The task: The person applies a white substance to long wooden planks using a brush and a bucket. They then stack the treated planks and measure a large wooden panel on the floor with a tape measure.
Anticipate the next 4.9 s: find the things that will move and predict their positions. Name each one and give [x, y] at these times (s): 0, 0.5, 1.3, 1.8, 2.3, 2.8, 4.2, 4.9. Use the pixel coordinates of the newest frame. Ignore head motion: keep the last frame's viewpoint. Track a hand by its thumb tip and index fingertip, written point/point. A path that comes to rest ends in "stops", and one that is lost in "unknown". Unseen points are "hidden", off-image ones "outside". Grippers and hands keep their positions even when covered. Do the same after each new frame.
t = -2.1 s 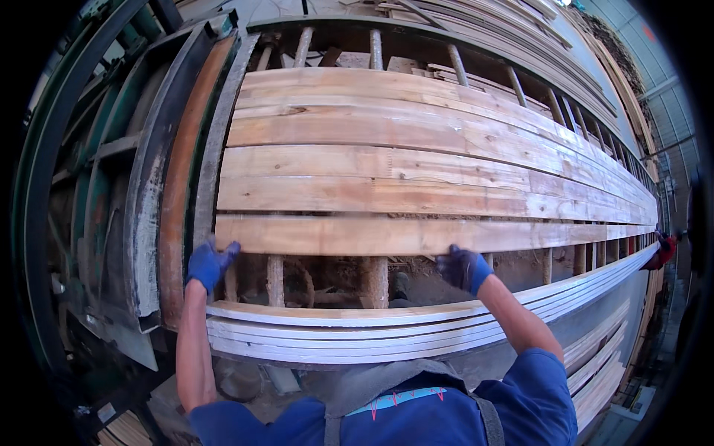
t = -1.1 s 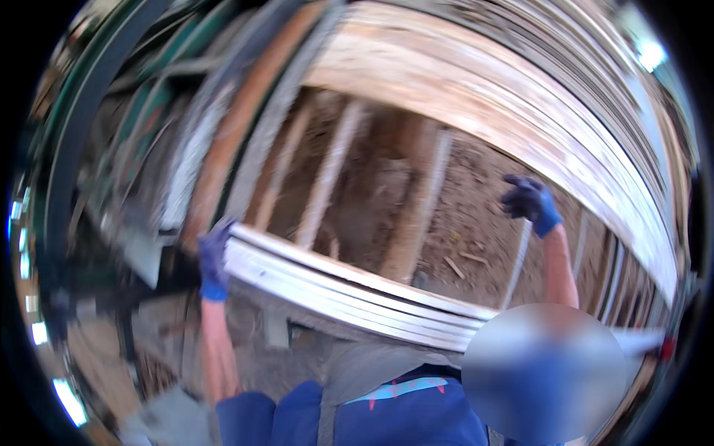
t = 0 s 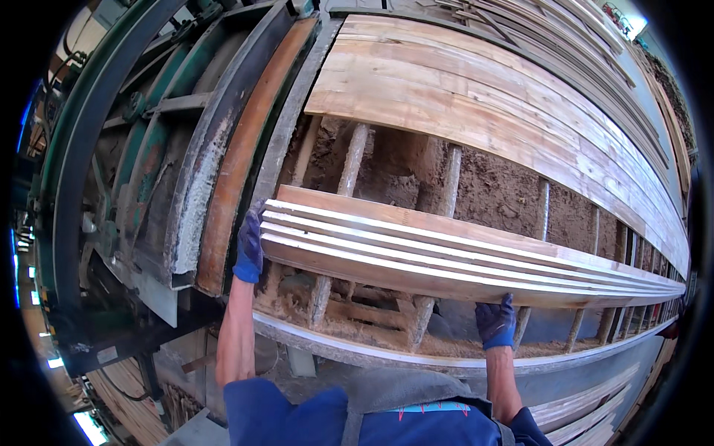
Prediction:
bundle of wooden planks with glued edges: [413, 248] [430, 167] [415, 292] [414, 244] [398, 286] [522, 295] stops
long thin wooden strip: [402, 356] [402, 356] [402, 356] [402, 356] [402, 356] [402, 356] [512, 340] [523, 332]
left hand: [252, 214]/[263, 200] [282, 121]/[286, 121] [269, 259]/[265, 256] [283, 223]/[266, 225] [287, 277]/[265, 260] [226, 287]/[225, 280] [226, 267]/[236, 257] [231, 275]/[233, 275]
right hand: [510, 292]/[497, 290] [526, 204]/[516, 196] [507, 306]/[493, 300] [508, 274]/[494, 277] [492, 320]/[485, 329] [487, 316]/[495, 316] [519, 337]/[516, 336] [532, 331]/[523, 333]

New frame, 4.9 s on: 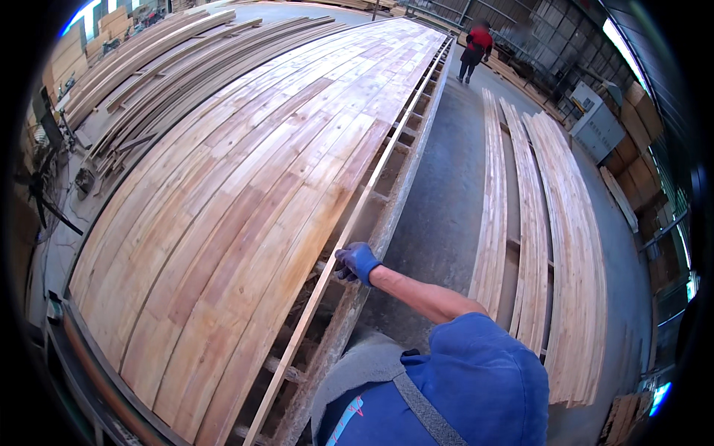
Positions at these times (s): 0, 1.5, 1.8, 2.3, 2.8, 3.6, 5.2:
long thin wooden strip: [332, 262] [342, 258] [339, 258] [319, 258] [323, 255] [324, 254] [266, 312]
left hand: outside outside outside outside outside [234, 443]/outside [388, 431]/[385, 427]
right hand: [336, 251]/[338, 260] [342, 254]/[341, 260] [341, 254]/[339, 260] [326, 247]/[327, 252] [326, 248]/[327, 252] [326, 247]/[324, 255] [300, 277]/[296, 270]

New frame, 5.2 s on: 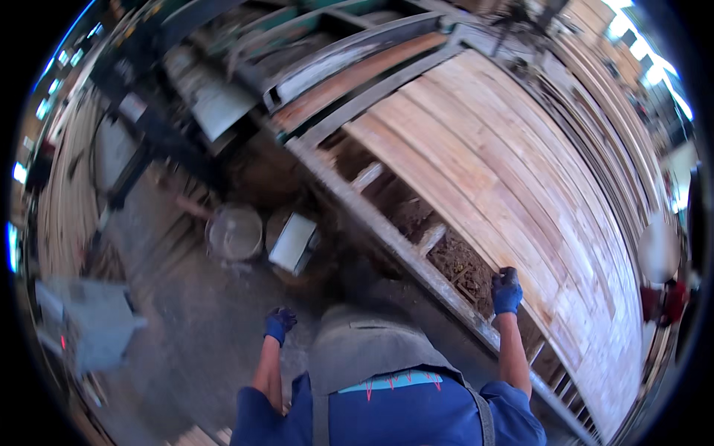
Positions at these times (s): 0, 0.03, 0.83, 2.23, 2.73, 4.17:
long thin wooden strip: [469, 237] [468, 237] [472, 245] [465, 223] stops
left hand: [287, 306]/[292, 305] [284, 314]/[289, 315] [307, 335]/[313, 337] [297, 377]/[303, 379] [250, 332]/[257, 332] [203, 298]/[207, 300]
right hand: [495, 275]/[502, 272] [495, 276]/[501, 273] [495, 279]/[503, 273] [431, 291]/[435, 278] [434, 273]/[437, 268] [339, 378]/[344, 380]

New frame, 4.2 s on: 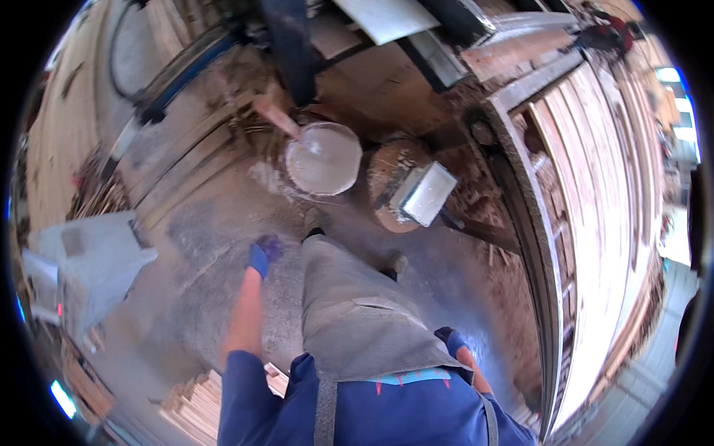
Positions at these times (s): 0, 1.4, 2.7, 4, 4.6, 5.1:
round bucket of white glue: [322, 159] [322, 159] [284, 183] [279, 207] [288, 181] [241, 192]
glue-coated wooden stirring stick: [281, 120] [341, 223] [334, 250] [304, 295] [367, 305] [411, 253]
left hand: [268, 238]/[272, 240] [305, 230]/[302, 201] [264, 161]/[257, 150] [269, 188]/[263, 176] [250, 180]/[247, 177] [205, 194]/[202, 189]
right hand: [436, 333]/[436, 333] [335, 212]/[330, 222] [384, 291]/[385, 271] [318, 301]/[316, 302] [380, 363]/[355, 349] [387, 298]/[399, 291]

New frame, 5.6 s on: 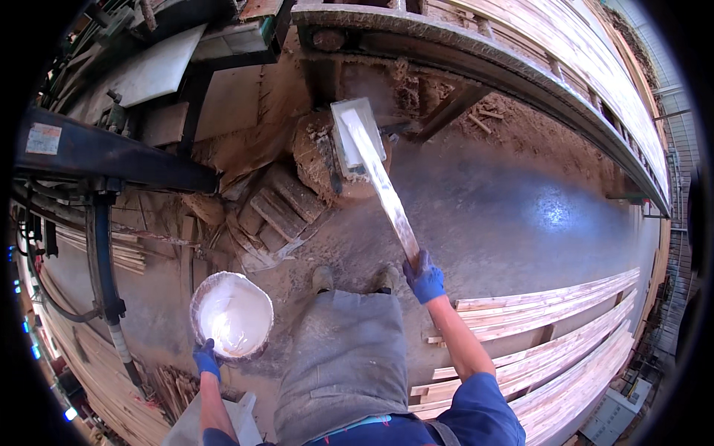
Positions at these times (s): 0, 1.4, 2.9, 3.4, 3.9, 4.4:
round bucket of white glue: [232, 316] [232, 329] [245, 329] [247, 315] [242, 322] [248, 315]
glue-coated wooden stirring stick: [390, 201] [380, 181] [407, 210] [408, 206] [385, 194] [427, 242]
left hand: [211, 339]/[205, 336] [213, 355]/[206, 351] [223, 354]/[215, 353] [225, 344]/[217, 341] [217, 348]/[210, 345] [221, 341]/[213, 337]
right hand: [407, 261]/[419, 252] [400, 241]/[403, 238] [441, 267]/[444, 268] [439, 262]/[436, 264] [399, 233]/[407, 236] [438, 310]/[446, 299]

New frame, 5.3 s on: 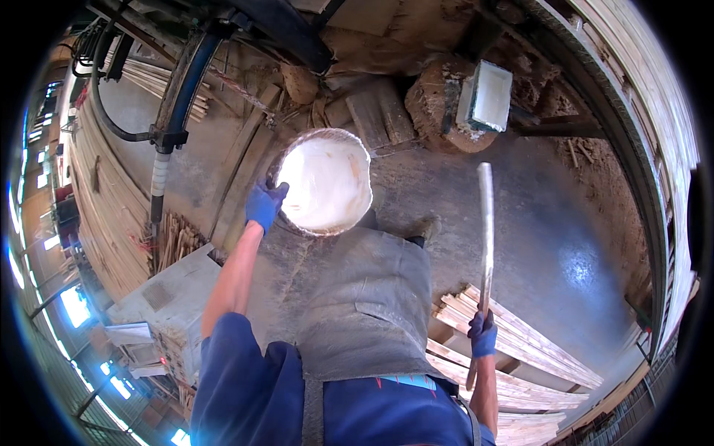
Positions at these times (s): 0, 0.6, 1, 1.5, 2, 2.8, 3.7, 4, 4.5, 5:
round bucket of white glue: [322, 182] [338, 168] [356, 167] [357, 180] [375, 179] [357, 143] [315, 185] [321, 181] [345, 178] [374, 186]
glue-coated wooden stirring stick: [486, 268] [433, 211] [401, 278] [440, 221] [401, 289] [516, 234] [523, 223] [527, 217] [497, 240] [420, 211]
left hand: [286, 187]/[273, 183] [330, 147]/[319, 134] [355, 153]/[345, 138] [343, 159]/[336, 143] [377, 172]/[368, 153] [312, 144]/[307, 144] [278, 193]/[270, 191] [286, 187]/[277, 182] [311, 176]/[296, 166] [366, 166]/[356, 149]
right hand: [479, 310]/[480, 305] [457, 254]/[461, 228] [401, 286]/[400, 289] [446, 251]/[458, 230] [397, 278]/[385, 282] [522, 269]/[502, 262] [522, 280]/[538, 260] [533, 284]/[550, 261] [514, 317]/[528, 289] [433, 236]/[435, 216]

